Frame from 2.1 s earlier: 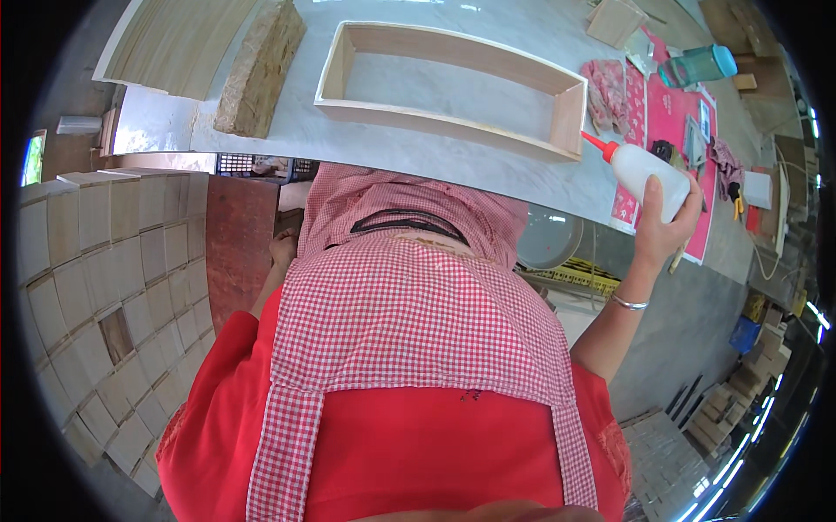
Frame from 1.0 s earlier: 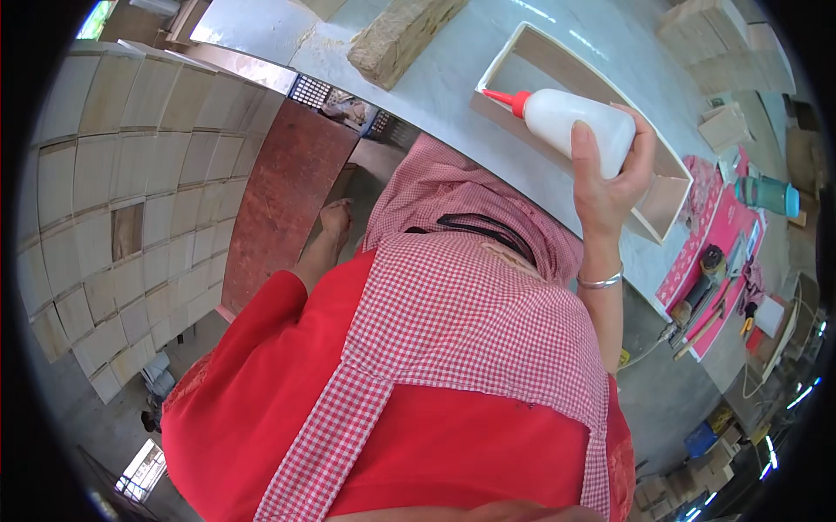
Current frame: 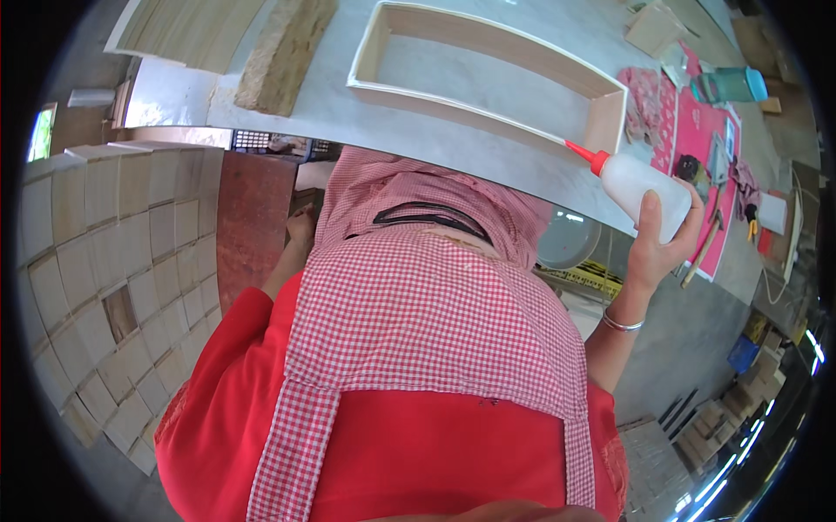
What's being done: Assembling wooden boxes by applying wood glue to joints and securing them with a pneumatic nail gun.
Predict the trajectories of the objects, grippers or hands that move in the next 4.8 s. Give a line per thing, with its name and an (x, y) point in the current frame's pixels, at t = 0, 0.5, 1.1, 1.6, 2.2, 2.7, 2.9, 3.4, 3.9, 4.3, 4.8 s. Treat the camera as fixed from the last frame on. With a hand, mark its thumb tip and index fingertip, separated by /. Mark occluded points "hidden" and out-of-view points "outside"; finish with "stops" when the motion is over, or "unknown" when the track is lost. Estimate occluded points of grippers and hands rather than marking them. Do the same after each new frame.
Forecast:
white glue bottle with red nozzle: (640, 191) (671, 226) (687, 104) (680, 124) stops
thin plywood panel: hidden hidden (692, 375) (692, 375) (616, 355) (670, 391) (770, 344) (475, 40) (427, 64) (475, 64) (491, 71)
left hand: (311, 201)/(314, 207) (311, 200)/(313, 204) (441, 78)/(440, 72) (507, 72)/(508, 65) (477, 62)/(479, 52) (466, 92)/(470, 79) (419, 105)/(422, 91) (329, 119)/(324, 129) (372, 93)/(358, 75) (360, 92)/(350, 80) (353, 92)/(344, 82)
right hand: (652, 191)/(679, 181) (677, 225)/(700, 224) (672, 103)/(689, 118) (665, 315)/(659, 314) (583, 309)/(576, 345) (627, 321)/(631, 348) (678, 262)/(716, 284) (597, 159)/(611, 58) (578, 139)/(559, 35) (567, 135)/(547, 41) (550, 130)/(542, 51)

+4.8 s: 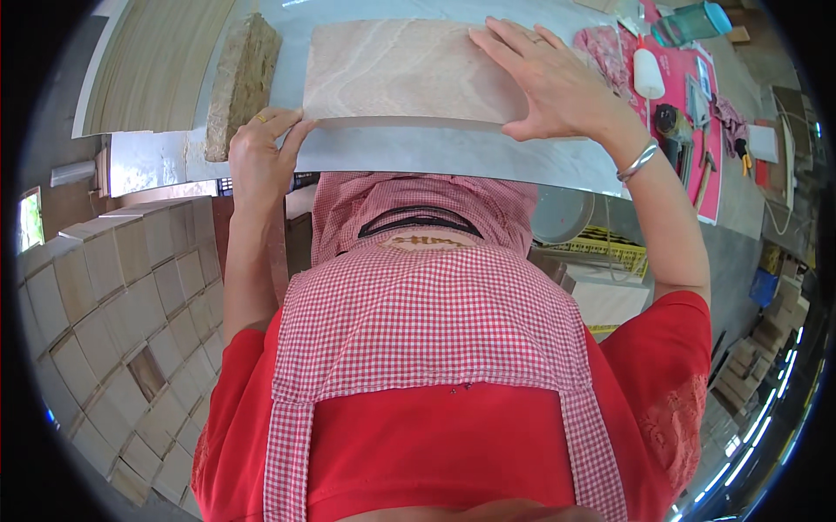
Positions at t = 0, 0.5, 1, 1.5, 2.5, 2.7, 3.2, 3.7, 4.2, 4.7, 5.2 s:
rectangular wooden box frame: (425, 123) (425, 123) (425, 123) (425, 123) (362, 106) (365, 106) (369, 113) (453, 117) (470, 119) (475, 121) (439, 112)
thin plywood panel: (431, 70) (448, 73) (453, 72) (482, 77) (423, 68) (425, 70) (428, 73) (435, 90) (450, 78) (454, 77) (394, 73)
yellow pneumatic nail gun: (671, 133) (671, 133) (671, 133) (670, 130) (675, 157) (665, 159) (660, 170) (661, 157) (617, 129) (610, 122) (533, 90)
left hand: (309, 123)/(299, 114) (305, 121)/(295, 113) (303, 123)/(289, 115) (457, 97)/(454, 33) (543, 123)/(546, 70) (542, 119)/(546, 68) (550, 125)/(559, 74) (404, 122)/(406, 27) (384, 118)/(382, 48) (389, 111)/(386, 46) (348, 114)/(352, 58)
right hand: (510, 110)/(481, 35) (587, 146)/(592, 138) (582, 142)/(587, 143) (657, 159)/(684, 154) (659, 186)/(665, 186) (646, 185)/(655, 184) (629, 201)/(641, 198) (631, 188)/(645, 187) (591, 172)/(606, 169) (585, 167)/(602, 158) (511, 149)/(535, 133)

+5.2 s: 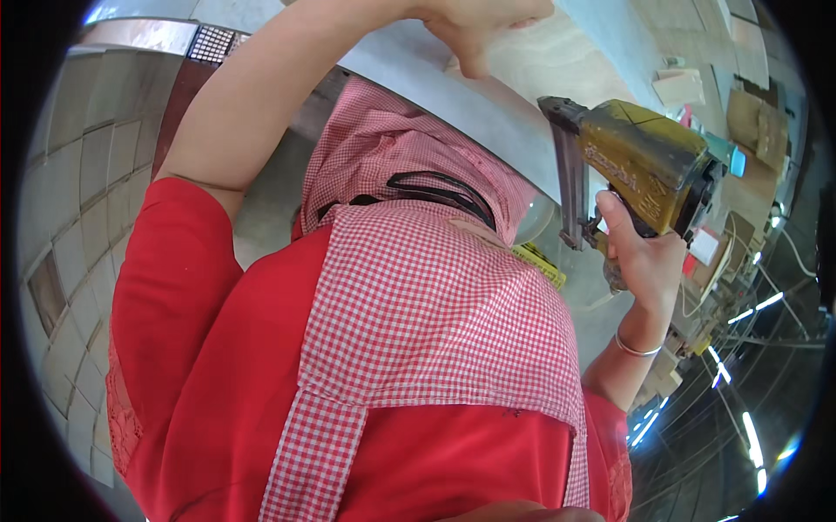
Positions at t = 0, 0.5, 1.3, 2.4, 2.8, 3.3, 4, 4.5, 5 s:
rectangular wooden box frame: (509, 99) (498, 75) (517, 34) (534, 112) (530, 117) (533, 124) (573, 156) (558, 89) (559, 84)
thin plywood panel: (549, 63) (545, 53) (558, 52) (571, 112) (567, 117) (568, 122) (557, 60) (545, 68) (543, 67)
yellow pneumatic nail gun: (637, 162) (616, 132) (659, 199) (621, 247) (641, 246) (639, 238) (652, 262) (655, 242) (657, 238)
left hand: (480, 61)/(515, 16) (473, 65)/(510, 17) (485, 178)/(486, 115) outside outside outside (585, 161)/(623, 111) (585, 160)/(616, 115) (581, 162)/(620, 106)
right hand: (607, 193)/(617, 187) (577, 172)/(590, 161) (626, 220)/(640, 213) (594, 263)/(607, 250) (614, 262)/(626, 252) (614, 255)/(623, 247) (626, 269)/(627, 271) (633, 251)/(632, 256) (633, 250)/(632, 258)

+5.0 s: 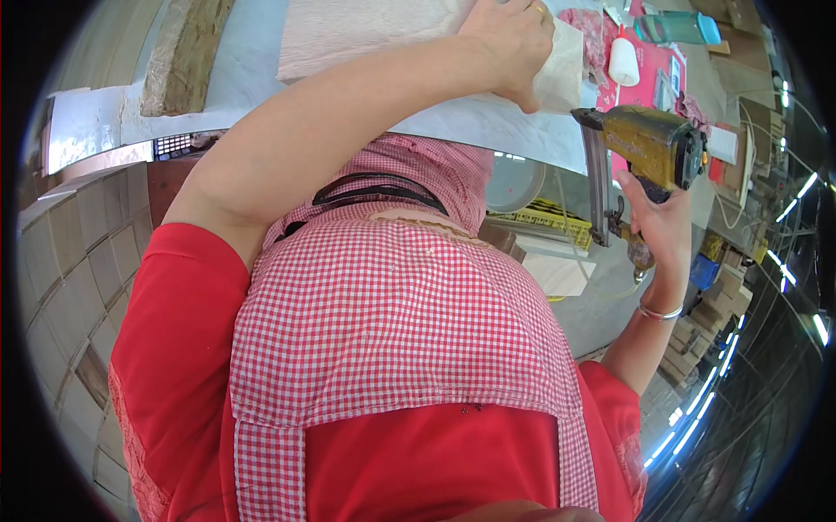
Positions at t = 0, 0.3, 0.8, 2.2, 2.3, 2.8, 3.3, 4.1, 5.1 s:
rectangular wooden box frame: (438, 29) (467, 79) (511, 75) (469, 55) (467, 51) (471, 55) (498, 78) (497, 66) outside
thin plywood panel: (425, 21) (471, 42) (517, 39) (535, 32) (534, 28) (526, 27) (520, 36) (523, 55) (390, 2)
yellow pneumatic nail gun: (645, 146) (625, 145) (631, 140) (603, 115) (598, 102) (597, 99) (577, 110) (704, 130) (654, 131)
left hand: (516, 96)/(529, 16) (427, 82)/outside (448, 71)/outside (476, 90)/outside (475, 89)/outside (472, 87)/outside (483, 127)/(463, 0) (462, 112)/outside (329, 120)/(302, 92)
right hand: (621, 171)/(627, 181) (606, 173)/(618, 159) (601, 177)/(616, 160) (592, 176)/(606, 136) (591, 173)/(606, 134) (606, 162)/(621, 132) (603, 148)/(623, 101) (676, 137)/(681, 137) (624, 136)/(644, 134)

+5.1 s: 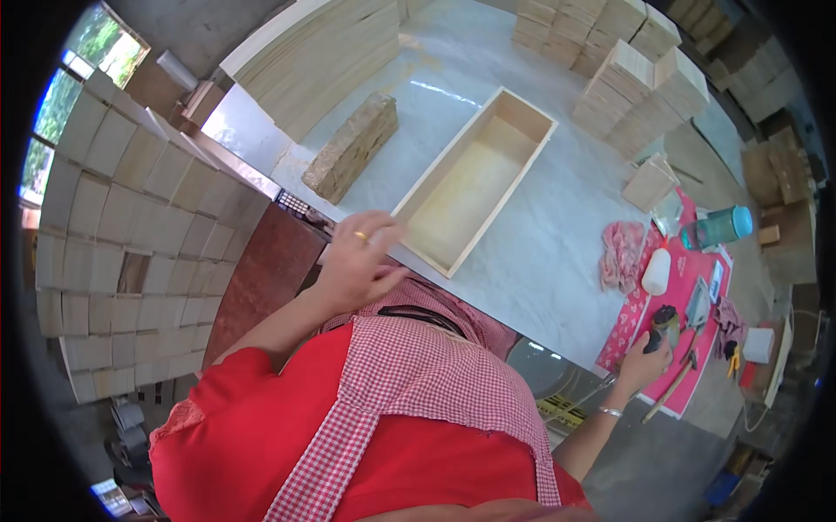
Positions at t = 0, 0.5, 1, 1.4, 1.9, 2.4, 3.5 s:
rectangular wooden box frame: (473, 180) (461, 160) hidden hidden (48, 339) hidden (51, 359)
thin plywood panel: (470, 193) (449, 177) hidden hidden hidden hidden hidden
right hand: (645, 339)/(666, 337) (511, 282)/(524, 266) (514, 249)/(522, 237) (510, 221)/(515, 213) (526, 258)/(531, 253) (503, 271)/(512, 257) (634, 167)/(672, 173)

